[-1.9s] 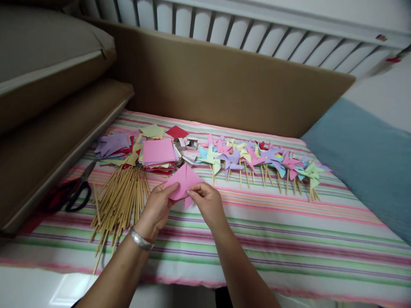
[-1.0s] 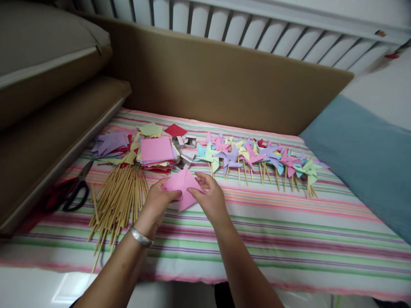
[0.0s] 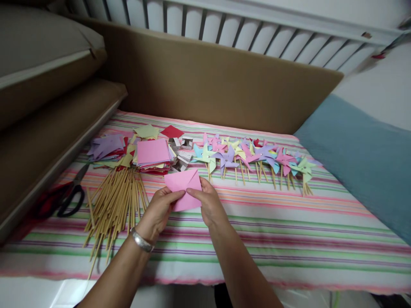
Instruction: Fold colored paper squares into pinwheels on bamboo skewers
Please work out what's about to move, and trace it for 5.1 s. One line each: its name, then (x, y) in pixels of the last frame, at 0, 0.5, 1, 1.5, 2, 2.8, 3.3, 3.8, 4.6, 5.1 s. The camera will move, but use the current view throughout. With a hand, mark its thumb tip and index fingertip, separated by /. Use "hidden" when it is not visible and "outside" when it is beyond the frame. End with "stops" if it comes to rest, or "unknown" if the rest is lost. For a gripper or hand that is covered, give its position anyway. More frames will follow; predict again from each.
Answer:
pink paper pinwheel: (184, 189) (164, 183) (168, 187) (175, 191) (175, 191) (193, 206) (195, 197) (192, 191) (168, 183) (177, 191)
left hand: (186, 190)/(186, 186) (165, 182)/(161, 182) (173, 188)/(172, 187) (180, 194)/(180, 192) (182, 195)/(181, 194) (189, 211)/(189, 210) (189, 195)/(185, 183) (194, 192)/(194, 188) (167, 182)/(165, 181) (181, 192)/(179, 193)
right hand: (187, 189)/(190, 177) (189, 193)/(182, 185) (179, 199)/(176, 200) (181, 196)/(181, 196) (182, 195)/(182, 196) (191, 207)/(186, 184) (195, 195)/(193, 177) (193, 187)/(197, 172) (188, 194)/(179, 190) (182, 194)/(182, 195)

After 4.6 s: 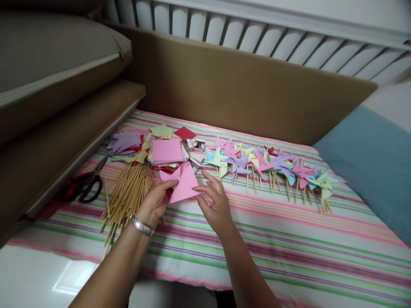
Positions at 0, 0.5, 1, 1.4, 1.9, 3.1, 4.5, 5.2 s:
pink paper pinwheel: (182, 182) (189, 191) (189, 193) (191, 192) (193, 192) (201, 194) (178, 184) (182, 187)
left hand: (181, 181)/(178, 180) (193, 193)/(191, 193) (195, 194)/(193, 194) (196, 195)/(196, 193) (197, 197)/(197, 196) (200, 193)/(198, 187) (181, 182)/(178, 180) (185, 185)/(182, 183)
right hand: (201, 195)/(192, 190) (194, 195)/(194, 196) (194, 195)/(195, 196) (196, 194)/(200, 180) (196, 194)/(204, 173) (204, 190)/(208, 175) (194, 195)/(189, 194) (194, 197)/(191, 196)

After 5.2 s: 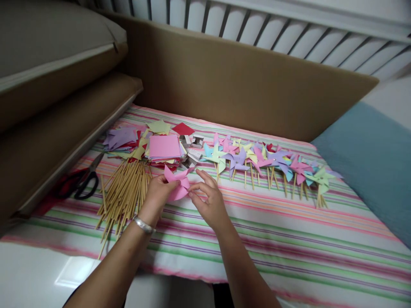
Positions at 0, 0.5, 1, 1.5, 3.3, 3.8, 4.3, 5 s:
pink paper pinwheel: (179, 183) (185, 186) (187, 187) (188, 186) hidden (129, 167) (130, 169) (131, 172)
left hand: (182, 181)/(180, 179) (189, 186)/(187, 186) (193, 186)/(191, 186) (192, 186)/(191, 184) unknown
right hand: (191, 193)/(188, 192) (191, 189)/(190, 189) (194, 187)/(193, 187) (195, 186)/(194, 185) (184, 163)/(187, 160) (190, 162)/(189, 162) (188, 194)/(187, 197) (190, 192)/(187, 190)

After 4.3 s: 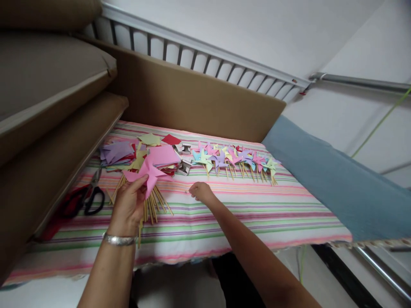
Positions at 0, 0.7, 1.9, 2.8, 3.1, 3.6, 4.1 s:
pink paper pinwheel: (152, 173) (153, 175) (158, 175) (165, 179) (180, 179) (200, 181) (198, 183)
small metal pin: (187, 192) (187, 192) (185, 188) (190, 184) (199, 181) stops
right hand: (190, 192)/(189, 195) (190, 191)/(187, 190) (188, 188)/(185, 189) (192, 185)/(189, 186) (201, 181)/(199, 182) stops

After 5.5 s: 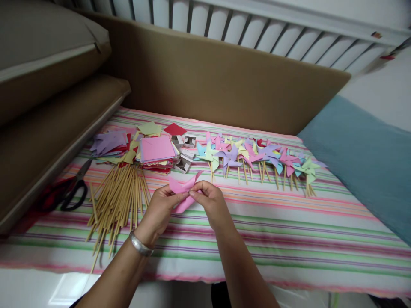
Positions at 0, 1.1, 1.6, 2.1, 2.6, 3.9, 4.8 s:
pink paper pinwheel: (186, 191) (186, 193) (188, 194) (191, 193) (187, 190) (121, 169) (198, 195)
left hand: (190, 192)/(189, 187) (190, 192)/(190, 188) (193, 194)/(191, 191) (194, 193)/(194, 189) (190, 191)/(190, 184) (123, 170)/(125, 163) (195, 192)/(196, 194)
right hand: (190, 191)/(193, 193) (191, 193)/(193, 194) (192, 192)/(196, 194) (194, 192)/(198, 190) (192, 191)/(194, 178) unknown

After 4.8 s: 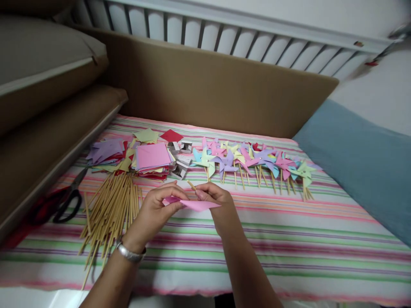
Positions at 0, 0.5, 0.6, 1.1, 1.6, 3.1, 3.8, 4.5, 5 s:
pink paper pinwheel: (193, 204) (191, 203) (190, 201) (187, 200) (187, 201) (186, 202) (184, 200) (178, 197) (177, 194)
bamboo skewer: (195, 190) (188, 192) (185, 191) (183, 191) (182, 190) (182, 191) (177, 189) (177, 188) (171, 184)
left hand: (189, 201)/(190, 202) (186, 197)/(187, 196) (183, 197)/(186, 195) (181, 196)/(183, 195) (180, 196)/(182, 197) (179, 195)/(182, 199) (177, 194)/(179, 197) (176, 193)/(175, 192) (172, 191)/(170, 189)
right hand: (196, 191)/(194, 192) (193, 196)/(187, 193) (192, 197)/(185, 194) (192, 197)/(184, 194) (193, 198)/(185, 194) (191, 197)/(185, 196) (188, 196)/(182, 195) (186, 195)/(181, 195) (185, 196)/(179, 192)

